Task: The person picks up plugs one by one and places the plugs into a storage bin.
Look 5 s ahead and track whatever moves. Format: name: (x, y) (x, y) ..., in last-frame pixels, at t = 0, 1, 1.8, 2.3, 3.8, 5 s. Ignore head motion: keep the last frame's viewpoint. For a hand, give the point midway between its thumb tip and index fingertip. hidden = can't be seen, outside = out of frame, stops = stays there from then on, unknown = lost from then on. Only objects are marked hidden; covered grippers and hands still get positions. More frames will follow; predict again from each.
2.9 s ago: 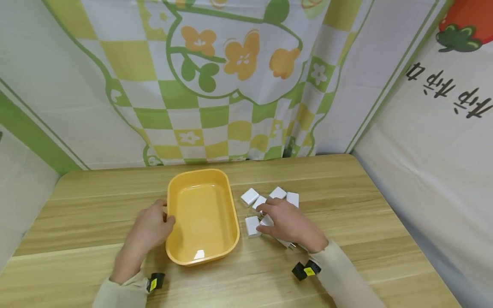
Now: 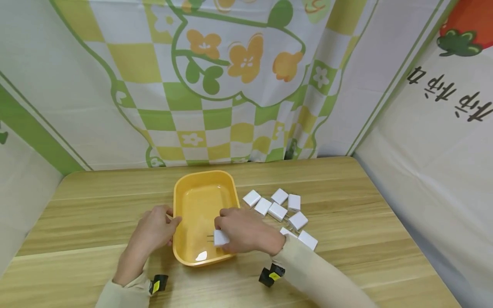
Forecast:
right hand: (216, 238) (220, 243) (222, 240) (222, 240) (249, 217) (277, 239)

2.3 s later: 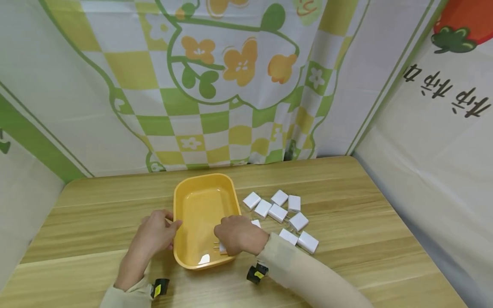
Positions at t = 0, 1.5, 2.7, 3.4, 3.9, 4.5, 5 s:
white charger plug: (288, 237) (288, 237) (283, 237) (278, 233) (253, 221) (209, 231) (200, 244)
right hand: (222, 242) (249, 219) (278, 240) (270, 234) (241, 221) (200, 231) (193, 244)

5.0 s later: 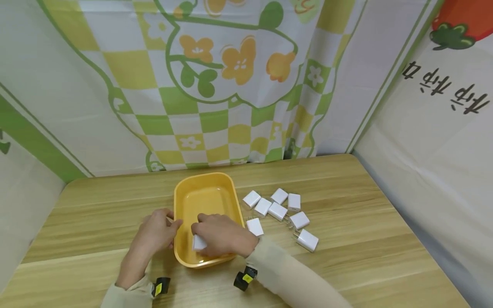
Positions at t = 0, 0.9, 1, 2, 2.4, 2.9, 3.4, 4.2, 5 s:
white charger plug: (200, 242) (195, 248) (194, 248) (194, 240) (198, 242) (198, 251) (198, 253) stops
right hand: (193, 243) (188, 248) (187, 249) (186, 240) (191, 243) (193, 252) (191, 255) (191, 245) (234, 210)

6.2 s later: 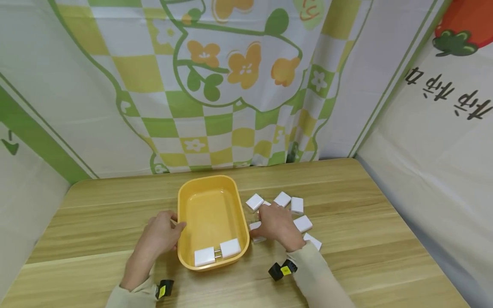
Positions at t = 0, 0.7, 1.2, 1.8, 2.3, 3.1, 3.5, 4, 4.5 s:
white charger plug: (257, 231) (256, 228) (253, 207) (222, 227) (223, 230) (223, 235) (224, 237) (224, 236) (228, 235)
right hand: (249, 228) (249, 228) (243, 203) (213, 225) (220, 231) (221, 234) (223, 237) (222, 232) (227, 212)

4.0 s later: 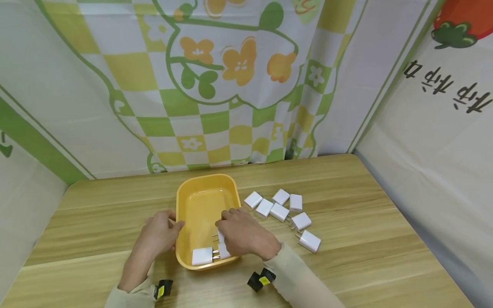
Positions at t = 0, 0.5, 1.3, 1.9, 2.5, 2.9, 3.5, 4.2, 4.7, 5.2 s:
white charger plug: (280, 212) (280, 212) (280, 212) (277, 211) (275, 212) (270, 207) (243, 208) (211, 224) (200, 235) (199, 240)
right hand: (220, 231) (225, 211) (264, 200) (270, 213) (272, 214) (264, 209) (235, 208) (203, 224) (194, 233) (194, 239)

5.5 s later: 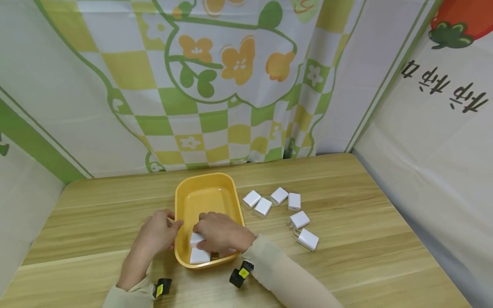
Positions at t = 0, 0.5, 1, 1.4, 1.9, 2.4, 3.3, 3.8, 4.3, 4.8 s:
right hand: (192, 240) (192, 241) (190, 240) (195, 232) (214, 217) (236, 198) (252, 202) (256, 207) (254, 211) (254, 212)

